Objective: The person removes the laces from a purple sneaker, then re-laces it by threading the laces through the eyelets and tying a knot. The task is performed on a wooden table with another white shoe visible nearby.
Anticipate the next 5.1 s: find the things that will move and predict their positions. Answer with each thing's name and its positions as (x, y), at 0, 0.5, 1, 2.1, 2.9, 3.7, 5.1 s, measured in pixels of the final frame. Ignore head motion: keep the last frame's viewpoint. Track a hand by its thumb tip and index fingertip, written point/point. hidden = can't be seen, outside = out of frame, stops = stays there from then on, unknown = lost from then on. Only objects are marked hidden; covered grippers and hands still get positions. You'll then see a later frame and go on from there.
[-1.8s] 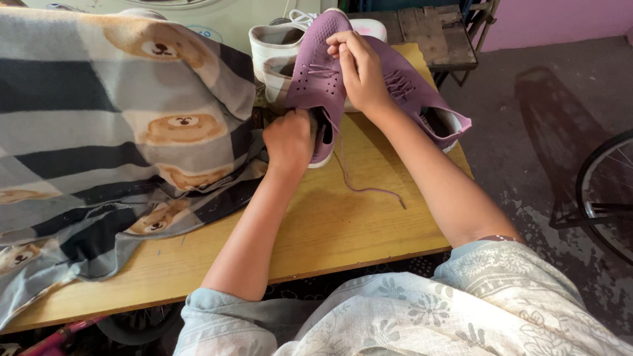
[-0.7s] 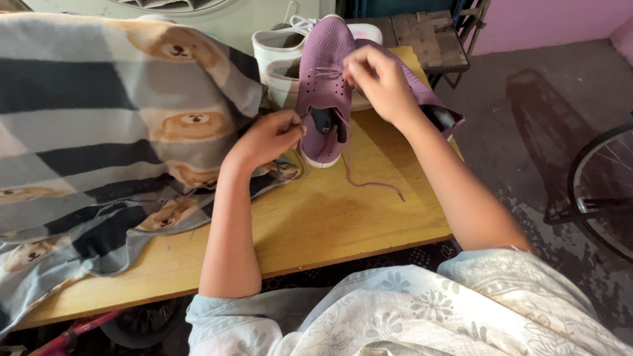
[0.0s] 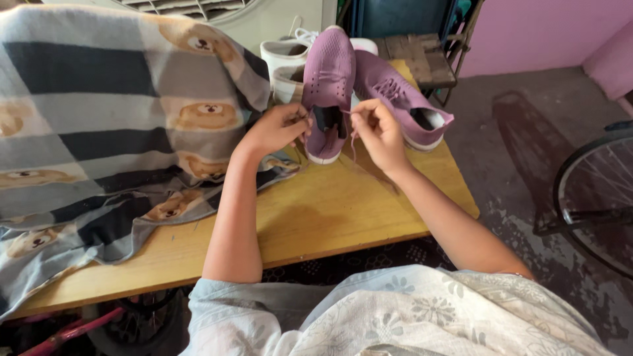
purple knit sneaker: (328, 93) (328, 90) (327, 91) (326, 133) (318, 127) (321, 99) (315, 100)
purple shoelace: (352, 124) (355, 124) (371, 82) (359, 103) (411, 100) (378, 120) (314, 85)
left hand: (311, 122)/(309, 126) (307, 122)/(312, 117) (307, 128)/(312, 124) (298, 92)/(288, 94) (286, 88)/(279, 96) (323, 108)/(317, 105) (294, 96)/(291, 83)
right hand: (354, 116)/(354, 113) (375, 129)/(368, 129) (401, 71)/(401, 72) (351, 98)/(353, 96) (400, 74)/(373, 86) (377, 75)/(375, 80) (332, 125)/(331, 120)

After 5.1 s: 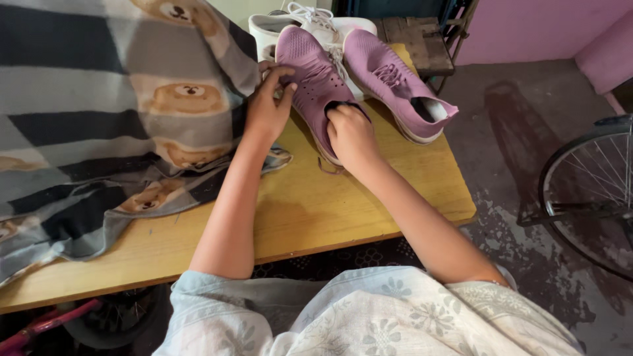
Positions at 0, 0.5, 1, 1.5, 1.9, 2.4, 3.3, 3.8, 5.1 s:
purple knit sneaker: (316, 91) (317, 88) (315, 86) (316, 87) (316, 86) (316, 89) (328, 116) (334, 119) (327, 121)
purple shoelace: (316, 75) (318, 71) (315, 70) (317, 70) (316, 70) (309, 76) (236, 112) (327, 108) (326, 109)
left hand: (295, 86)/(291, 71) (301, 91)/(292, 73) (300, 90)/(302, 77) (302, 92)/(305, 80) (301, 91)/(303, 81) (269, 71)/(274, 68) (63, 95)/(100, 120) (321, 100)/(322, 96) (326, 110)/(331, 102)
right hand: (334, 120)/(333, 114) (325, 90)/(322, 75) (322, 87)/(315, 77) (322, 87)/(317, 79) (317, 92)/(314, 78) (324, 106)/(318, 94) (357, 99)/(355, 96) (359, 96)/(354, 93) (342, 145)/(336, 137)

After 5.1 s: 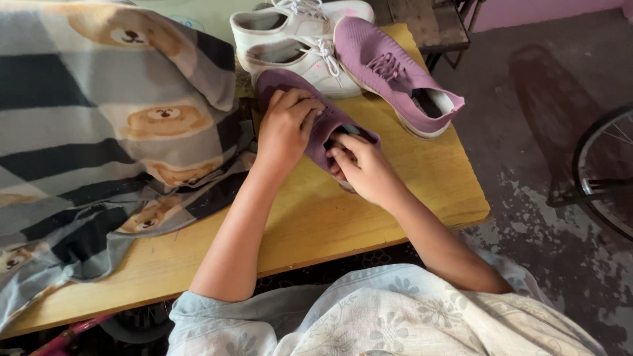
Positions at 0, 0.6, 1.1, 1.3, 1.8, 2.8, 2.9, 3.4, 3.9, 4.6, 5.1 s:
purple shoelace: (315, 114) (308, 114) (303, 114) (302, 113) (353, 139) (346, 162) (348, 163) (333, 180) (340, 150) (355, 143) (387, 160)
left hand: (314, 115)/(318, 106) (304, 110)/(305, 81) (289, 99)/(295, 70) (280, 93)/(286, 70) (268, 85)/(280, 76) (272, 94)/(276, 76) (277, 97)/(280, 78) (297, 110)/(296, 90) (292, 106)/(294, 90) (306, 143)/(302, 87) (305, 144)/(300, 86)
right hand: (335, 152)/(329, 142) (332, 130)/(324, 132) (329, 126)/(323, 130) (330, 123)/(322, 130) (378, 157)/(381, 151) (349, 181)/(361, 174) (354, 180)/(361, 173) (380, 164)/(381, 160) (324, 163)/(339, 171) (381, 157)/(380, 158) (457, 194)/(445, 183)

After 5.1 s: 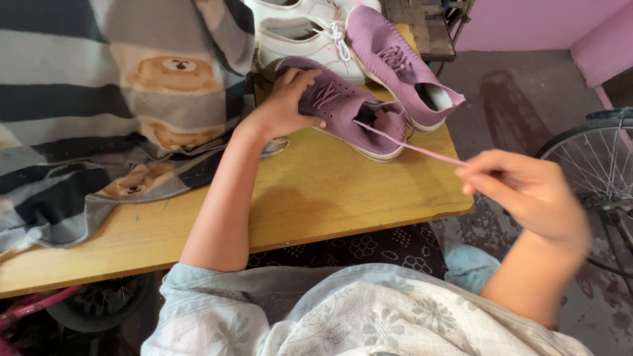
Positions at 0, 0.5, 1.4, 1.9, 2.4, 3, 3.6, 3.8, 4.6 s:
purple knit sneaker: (338, 107) (346, 104) (345, 118) (345, 118) (344, 115) (344, 116) (343, 118) stops
purple shoelace: (408, 146) (373, 126) (336, 105) (337, 104) (339, 102) (336, 101) (342, 98) (342, 99) (353, 85)
left hand: (319, 128)/(322, 71) (365, 118)/(344, 111) (343, 94)/(346, 86) (340, 104)/(344, 85) (341, 108)/(343, 89) (340, 101)/(345, 87) (341, 88)/(343, 88) (335, 77)/(334, 72) (321, 64)/(329, 54)
right hand: (473, 181)/(461, 171) (396, 149)/(395, 140) (354, 116)/(355, 107) (353, 114)/(351, 103) (351, 107)/(347, 107) (353, 113)/(351, 107) (357, 118)/(355, 106) (359, 121)/(354, 106) (368, 147)/(375, 124)

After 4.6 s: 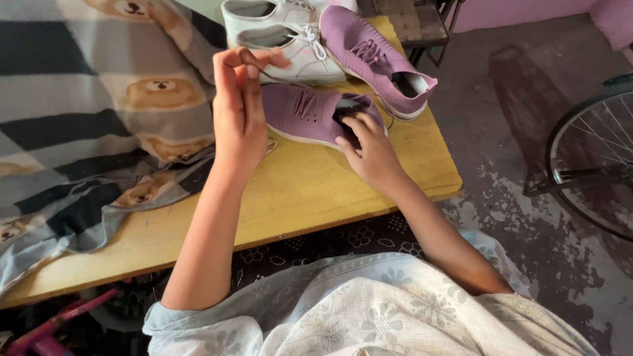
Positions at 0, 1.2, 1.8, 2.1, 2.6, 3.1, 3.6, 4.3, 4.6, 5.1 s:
purple knit sneaker: (316, 115) (311, 117) (306, 119) (307, 119) (307, 117) (311, 120) (301, 112) (293, 127) stops
purple shoelace: (287, 84) (297, 106) (297, 108) (298, 108) (299, 108) (300, 107) (294, 103) (261, 105) (280, 115) (288, 118)
left hand: (253, 68)/(257, 59) (287, 123)/(291, 114) (285, 131)/(294, 117) (286, 129)/(294, 117) (289, 133)/(296, 120) (292, 129)/(296, 120) (286, 126)/(289, 117) (179, 87)/(171, 87) (265, 115)/(265, 106) (272, 131)/(278, 124)
right hand: (338, 141)/(344, 118) (333, 145)/(335, 128) (331, 147)/(331, 130) (330, 148)/(331, 130) (329, 146)/(331, 128) (325, 116)/(325, 123) (338, 130)/(329, 125) (327, 138)/(316, 130) (326, 138)/(315, 126) (322, 137)/(311, 122)

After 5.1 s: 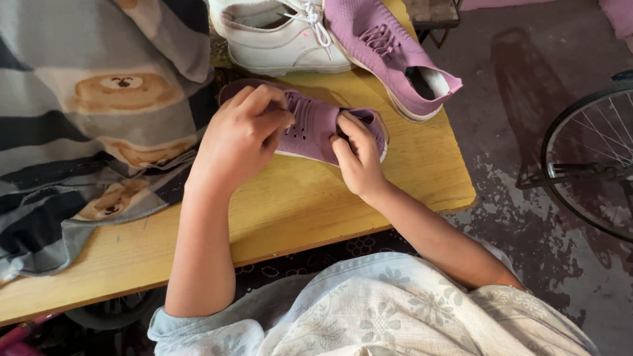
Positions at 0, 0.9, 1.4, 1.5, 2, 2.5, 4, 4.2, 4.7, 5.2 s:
purple shoelace: (297, 113) (297, 116) (292, 109) (297, 111) (377, 137) (361, 148) (372, 127) (372, 125) (341, 125) (320, 124)
left hand: (280, 131)/(288, 123) (296, 136)/(302, 107) (299, 146)/(291, 72) (300, 155)/(280, 65) (299, 151)/(279, 66) (326, 137)/(304, 82) (332, 132)/(319, 136) (335, 135)/(321, 140) (340, 137)/(325, 139) (364, 163)/(353, 160)
right hand: (336, 138)/(325, 119) (330, 137)/(319, 124) (330, 130)/(333, 123) (338, 130)/(340, 123) (421, 152)/(422, 142) (384, 115)/(384, 102) (398, 112)/(390, 97) (398, 116)/(395, 105) (355, 128)/(347, 119) (356, 119)/(348, 115)

